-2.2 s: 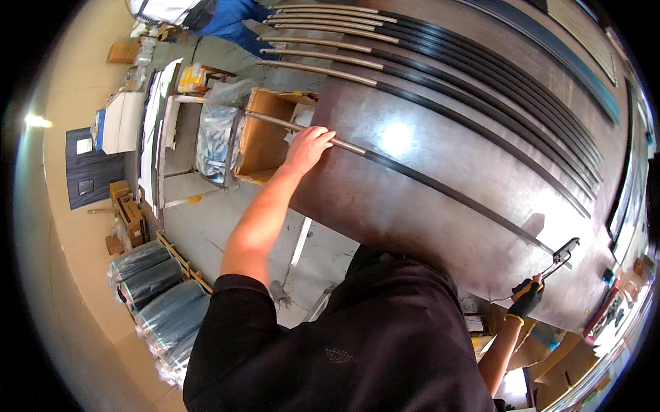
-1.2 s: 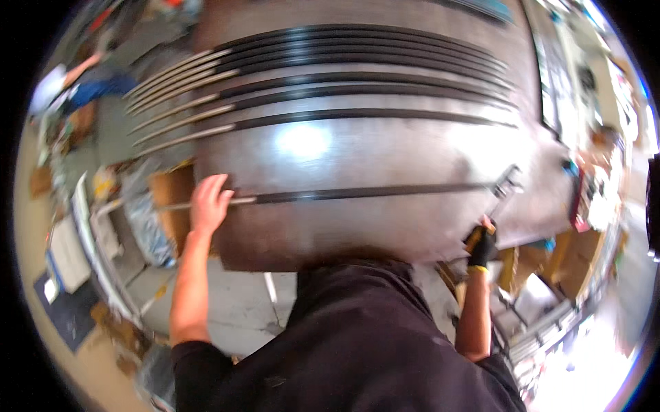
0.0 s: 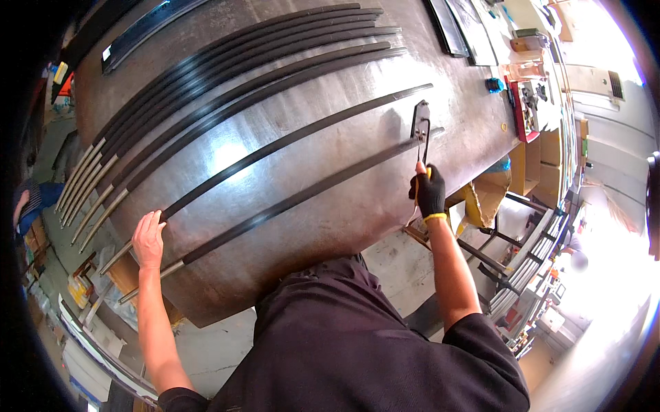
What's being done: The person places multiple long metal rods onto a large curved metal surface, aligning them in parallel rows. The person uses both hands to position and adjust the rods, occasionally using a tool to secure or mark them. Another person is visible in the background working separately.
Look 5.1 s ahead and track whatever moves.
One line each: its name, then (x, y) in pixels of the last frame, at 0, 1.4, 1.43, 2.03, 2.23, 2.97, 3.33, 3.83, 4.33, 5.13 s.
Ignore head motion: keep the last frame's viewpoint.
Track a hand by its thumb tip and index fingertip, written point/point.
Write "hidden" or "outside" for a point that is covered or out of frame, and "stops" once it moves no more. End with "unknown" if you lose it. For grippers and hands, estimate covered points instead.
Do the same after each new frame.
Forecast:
yellow-handled corded tool: (426, 149) (414, 121) (404, 123) (407, 117) (396, 120) (462, 133) (464, 140) stops
black-sleeved metal rod: (263, 152) (263, 143) (263, 144) (265, 143) (263, 145) (266, 153) (271, 157) (259, 172) (253, 185) (275, 193)
left hand: (161, 222)/(157, 211) (158, 220)/(153, 207) (158, 220)/(153, 207) (157, 220)/(152, 205) (158, 221)/(152, 208) (168, 213)/(147, 198) (158, 209)/(137, 203) (153, 205)/(130, 215) (183, 246)/(160, 241) (161, 249)/(136, 243)
right hand: (418, 162)/(419, 176) (407, 131)/(410, 143) (403, 136)/(409, 145) (408, 128)/(413, 138) (402, 131)/(411, 135) (456, 134)/(450, 146) (417, 104)/(428, 86) (368, 82)/(382, 53) (390, 129)/(396, 102) (306, 129)/(314, 97)

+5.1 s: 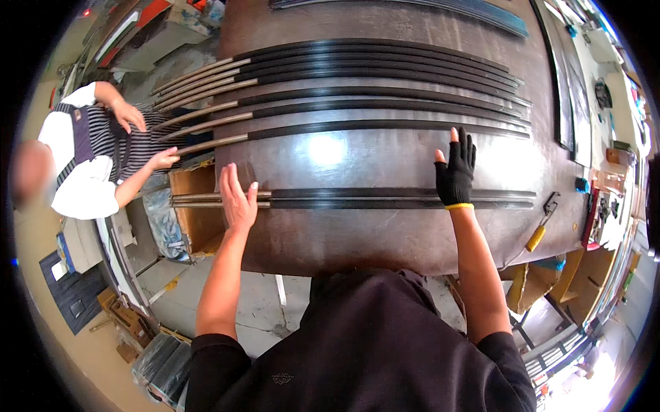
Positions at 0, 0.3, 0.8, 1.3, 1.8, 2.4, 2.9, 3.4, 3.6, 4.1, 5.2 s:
yellow-handled corded tool: (542, 224) (542, 224) (542, 224) (542, 224) (541, 218) (523, 198) (514, 190) (514, 189) (520, 189) (528, 203) (541, 218)
black-sleeved metal rod: (345, 126) (345, 126) (379, 143) (391, 159) (364, 160) (385, 158) (382, 158) (381, 155) (381, 155) (381, 161) (360, 177)
left hand: (252, 184)/(232, 165) (245, 163)/(230, 144) (240, 163)/(235, 142) (251, 169)/(247, 160) (259, 171)/(254, 162) (244, 173)/(242, 163) (244, 173)/(243, 162) (241, 170)/(242, 158) (241, 170)/(243, 158) (242, 175)/(242, 164) (250, 173)/(231, 155)
right hand: (437, 152)/(454, 129) (433, 142)/(450, 118) (435, 156)/(444, 135) (449, 167)/(452, 161) (529, 228)/(535, 232) (517, 210)/(515, 217) (503, 201)/(504, 210) (504, 196)/(502, 207) (508, 196)/(504, 207) (525, 206)/(519, 214) (499, 138)/(517, 121)

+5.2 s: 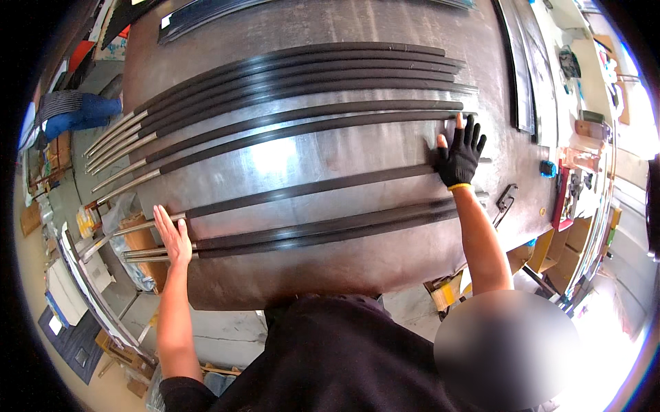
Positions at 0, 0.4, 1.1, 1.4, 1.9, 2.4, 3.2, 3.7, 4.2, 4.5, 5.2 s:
yellow-handled corded tool: (501, 211) (501, 211) (501, 211) (501, 211) (501, 211) (501, 211) (501, 211) (501, 211) (501, 211) (499, 215) (469, 193)
black-sleeved metal rod: (294, 192) (308, 209) stops
black-sleeved metal rod: (278, 133) (278, 133) (233, 158) (245, 163) (292, 173) (304, 177) (269, 195) (292, 188) (308, 178) (313, 170) (314, 167)
left hand: (179, 219)/(158, 205) (166, 219)/(152, 206) (153, 191)/(142, 177) (145, 199)/(139, 185) (156, 205)/(153, 195) (163, 217)/(156, 199) (168, 218)/(162, 207) (164, 217)/(161, 209) (160, 216)/(155, 200) (163, 215)/(160, 204) (162, 215)/(159, 206)
right hand: (439, 136)/(462, 113) (407, 152)/(427, 121) (378, 149)/(383, 122) (335, 156)/(329, 136) (358, 171)/(358, 157) (355, 197)/(364, 161) (383, 192)/(387, 167) (391, 179)/(390, 170) (375, 184)/(382, 158) (481, 213)/(508, 215) (464, 206)/(461, 219)

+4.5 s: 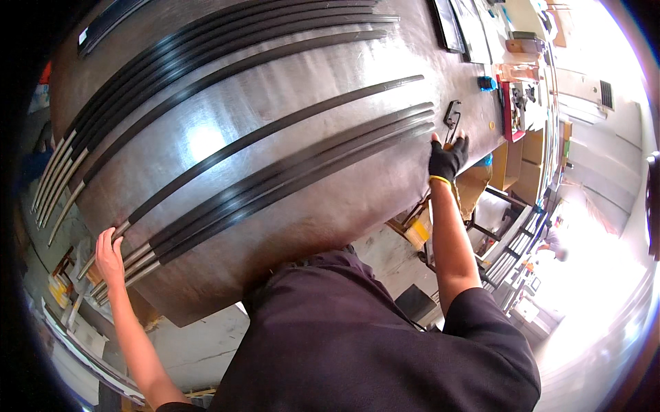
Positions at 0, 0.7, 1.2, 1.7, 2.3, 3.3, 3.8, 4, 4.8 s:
yellow-handled corded tool: (450, 134) (415, 118) (398, 113) (403, 111) (402, 110) (395, 110) (453, 129) (441, 105) (441, 105)
black-sleeved metal rod: (250, 139) (253, 136) (248, 139) (245, 140) (247, 136) (246, 136) (245, 142) (244, 144) (209, 162)
left hand: (116, 238)/(110, 228) (115, 239)/(110, 230) (116, 238)/(111, 230) (117, 237)/(111, 230) (115, 237)/(110, 225) (115, 236)/(109, 223) (117, 237)/(110, 226) (117, 240)/(110, 228) (119, 222)/(102, 216)
right hand: (431, 136)/(459, 132) (412, 131)/(413, 146) (394, 132)/(403, 137) (399, 128)/(409, 137) (399, 126)/(407, 134) (395, 123)/(404, 130) (439, 130)/(437, 142) (424, 114)/(440, 101) (373, 60)/(389, 38)

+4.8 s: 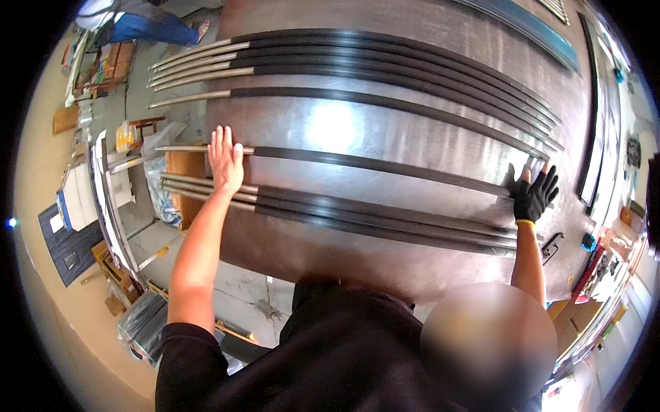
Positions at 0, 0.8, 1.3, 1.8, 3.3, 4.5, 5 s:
yellow-handled corded tool: (550, 250) (550, 250) (550, 250) (550, 250) (541, 228) (548, 228) (548, 227)
black-sleeved metal rod: (356, 162) (390, 187) stops
black-sleeved metal rod: (356, 97) (380, 106) (382, 127) (402, 158) (394, 143) (392, 138) (392, 138)
left hand: (240, 145)/(225, 127) (221, 104)/(215, 85) (205, 115)/(206, 105) (231, 142)/(233, 129) (233, 135)/(233, 125) (231, 131)/(235, 116) (231, 130)/(236, 113)
right hand: (526, 172)/(548, 161) (419, 146)/(440, 113) (419, 140)/(422, 132) (487, 200)/(501, 182) (524, 229)/(522, 238) (526, 223)/(525, 233) (527, 223)/(525, 233)

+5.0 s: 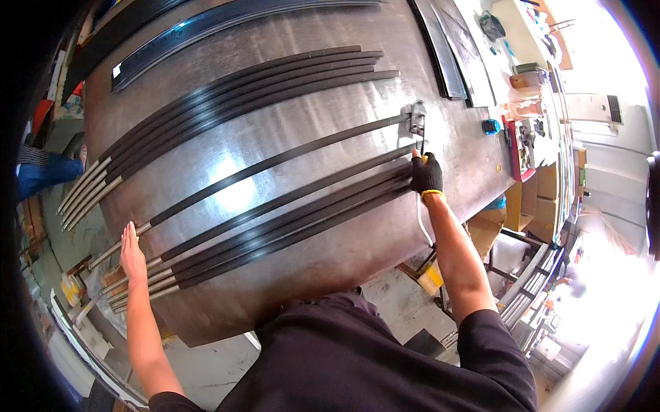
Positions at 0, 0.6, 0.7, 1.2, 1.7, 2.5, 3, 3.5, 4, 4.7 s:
yellow-handled corded tool: (421, 142) (420, 142) (400, 146) (402, 144) (452, 165) (445, 161) (439, 158) stops
black-sleeved metal rod: (256, 168) (253, 169) (256, 168) (258, 169) (262, 175) (246, 171) (243, 204) (261, 215) stops
black-sleeved metal rod: (227, 114) (227, 114) (227, 114) (227, 114) (227, 114) (227, 114) (227, 114) (227, 114) (192, 155) (230, 171)
left hand: (134, 239)/(130, 223) (132, 239)/(128, 221) (132, 240)/(128, 222) (134, 241)/(129, 226) (136, 242)/(131, 228) (124, 201)/(104, 198) (147, 255)/(135, 245) (104, 185)/(85, 184) (119, 206)/(108, 196) (125, 232)/(119, 223)
right hand: (409, 154)/(417, 162) (409, 152)/(418, 158) (407, 156)/(417, 161) (406, 157)/(416, 161) (443, 167)/(451, 172) (372, 73)/(387, 49) (399, 137)/(407, 118) (276, 82)/(288, 49) (294, 107)/(301, 75) (301, 150)/(295, 137)

